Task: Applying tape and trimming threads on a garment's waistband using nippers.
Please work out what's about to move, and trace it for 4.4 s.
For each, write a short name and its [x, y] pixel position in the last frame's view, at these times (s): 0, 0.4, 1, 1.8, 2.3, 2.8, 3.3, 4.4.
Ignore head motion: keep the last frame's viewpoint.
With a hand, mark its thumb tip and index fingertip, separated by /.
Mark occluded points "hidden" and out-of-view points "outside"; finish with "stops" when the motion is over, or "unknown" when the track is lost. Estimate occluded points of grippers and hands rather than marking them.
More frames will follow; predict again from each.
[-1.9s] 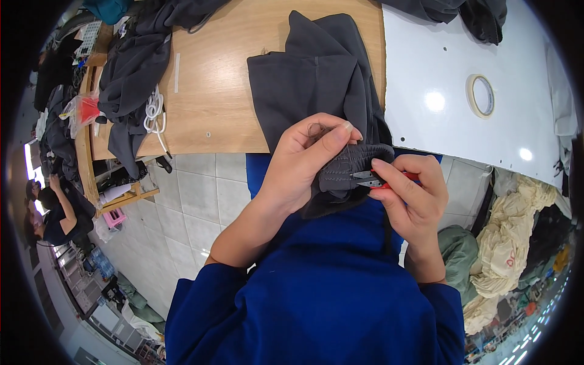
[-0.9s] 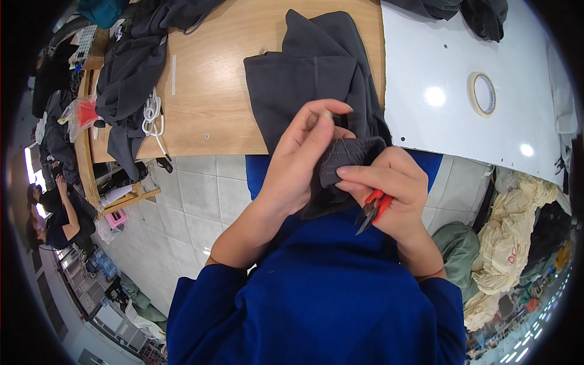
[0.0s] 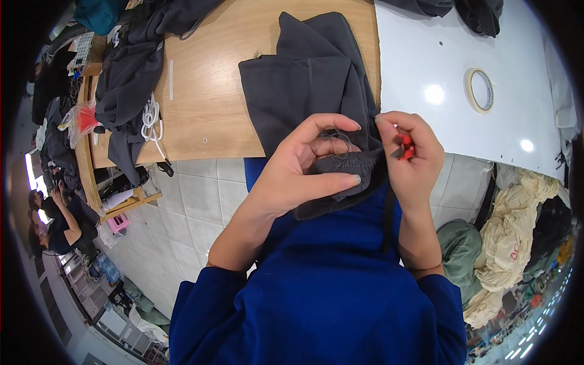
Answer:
red-handled thread nippers: [405, 148] [386, 175] [372, 172] [374, 170] [373, 178] [370, 191] [364, 200] [373, 200]
left hand: [351, 174]/[353, 123] [343, 148]/[344, 141] [342, 149]/[341, 143] [345, 142]/[343, 138] [347, 144]/[344, 142] [347, 136]/[346, 135] [341, 117]/[346, 129] [331, 105]/[340, 118]
right hand: [381, 130]/[387, 113] [381, 186]/[384, 158] [369, 183]/[371, 157] [369, 179]/[371, 155] [375, 187]/[372, 166] [374, 195]/[371, 178] [354, 179]/[343, 172] [351, 183]/[349, 162]

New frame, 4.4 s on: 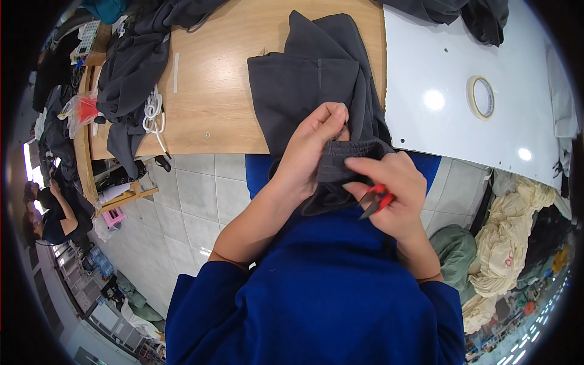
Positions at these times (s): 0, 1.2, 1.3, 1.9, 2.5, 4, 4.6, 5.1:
dark gray trousers: [324, 94] [322, 98] [322, 98] [324, 87] [328, 108] [326, 96] stops
red-handled thread nippers: [377, 200] [366, 173] [366, 174] [399, 158] [399, 169] [398, 149] [371, 151] [371, 154]
left hand: [339, 105]/[347, 118] [344, 112]/[352, 121] [344, 112]/[352, 121] [334, 122]/[344, 117] [266, 98]/[264, 90] [348, 134]/[348, 136] [350, 130]/[351, 127] [350, 131]/[351, 128]
right hand: [355, 182]/[355, 161] [361, 187]/[367, 161] [361, 187]/[367, 162] [369, 157]/[376, 154] [372, 167]/[374, 165] [394, 156]/[391, 132] [369, 162]/[371, 136] [370, 164]/[370, 141]

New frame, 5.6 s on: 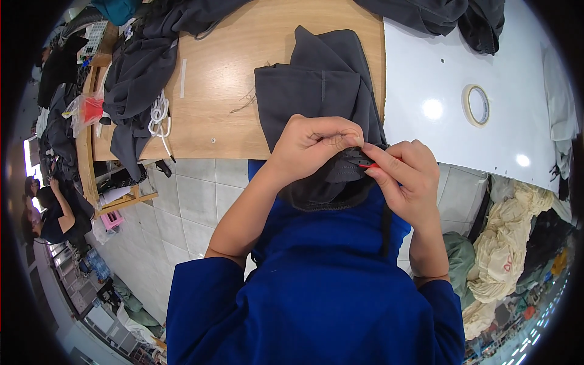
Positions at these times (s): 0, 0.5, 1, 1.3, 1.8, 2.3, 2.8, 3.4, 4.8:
dark gray trousers: [327, 105] [326, 103] [327, 102] [328, 102] [328, 92] [328, 116] stops
red-handled thread nippers: [369, 163] [368, 161] [364, 161] [375, 158] [381, 153] [414, 160] [384, 162] [380, 165] [384, 158]
left hand: [354, 140]/[356, 140] [357, 137]/[362, 135] [356, 136]/[361, 134] [355, 135]/[363, 136] [337, 115]/[345, 113] [346, 176]/[350, 165] [339, 166]/[347, 158] [336, 157]/[348, 158] [336, 147]/[349, 148]
right hand: [369, 171]/[368, 149] [374, 170]/[374, 150] [370, 171]/[371, 151] [376, 164]/[379, 145] [382, 159]/[382, 139] [410, 163]/[409, 140] [383, 167]/[384, 146] [374, 170]/[377, 150] [378, 164]/[384, 140]

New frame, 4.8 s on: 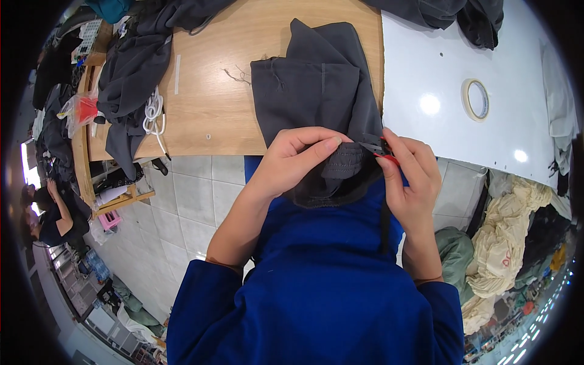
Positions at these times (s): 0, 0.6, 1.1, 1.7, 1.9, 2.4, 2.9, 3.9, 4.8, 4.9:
red-handled thread nippers: [384, 152] [377, 158] [377, 165] [384, 165] [375, 166] [377, 161] [418, 60] hidden hidden hidden
left hand: [335, 142]/[349, 142] [335, 148]/[344, 146] [334, 155]/[343, 154] [335, 161]/[342, 156] [334, 154]/[342, 154] [339, 145]/[347, 147] outside [416, 84]/[426, 72] [407, 69]/[416, 56] [406, 68]/[417, 58]
right hand: [378, 159]/[384, 134] [375, 165]/[379, 140] [378, 172]/[379, 148] [380, 174]/[386, 149] [374, 174]/[376, 151] [376, 168]/[379, 145] [416, 73]/[424, 57] [394, 68]/[412, 53] [398, 65]/[411, 50] [401, 63]/[414, 49]

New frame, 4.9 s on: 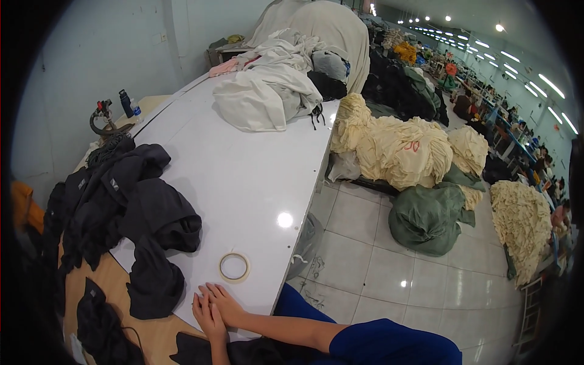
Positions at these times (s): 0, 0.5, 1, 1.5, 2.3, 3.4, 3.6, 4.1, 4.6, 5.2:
red-handled thread nippers: hidden [199, 304] [207, 299] [212, 294] [268, 328] outside outside outside [250, 361] outside
left hand: [212, 308]/[206, 296] outside/[244, 359] outside unknown
right hand: [209, 308]/[200, 295] [204, 307]/[198, 296] [214, 302]/[205, 295] [213, 298]/[208, 289] [267, 323]/[255, 317] outside outside outside outside outside

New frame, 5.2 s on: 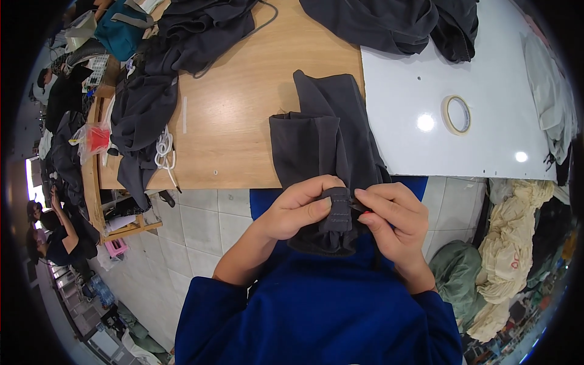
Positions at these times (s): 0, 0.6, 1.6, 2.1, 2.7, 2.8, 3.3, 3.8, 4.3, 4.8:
dark gray trousers: [328, 155] [332, 159] [338, 159] [343, 160] [341, 162] [341, 163] [340, 162] [341, 163] [345, 164] [340, 164]
red-handled thread nippers: [364, 211] [360, 213] [409, 194] [371, 219] [363, 221] [362, 221] [367, 218] [362, 220] [402, 252] [378, 264]
left hand: [326, 205]/[344, 203] [326, 208]/[347, 208] [335, 224]/[337, 220] [333, 227]/[332, 225] [334, 226]/[333, 223] [333, 226]/[334, 223] [337, 225]/[333, 222] [342, 229]/[337, 224] [338, 223]/[334, 229] [332, 193]/[331, 223]
right hand: [358, 218]/[361, 193] [355, 223]/[358, 199] [380, 182]/[386, 177] [358, 227]/[367, 201] [353, 229]/[359, 205] [353, 228]/[359, 205] [358, 226]/[364, 200] [359, 226]/[364, 206] [370, 288]/[360, 236] [349, 284]/[348, 239]

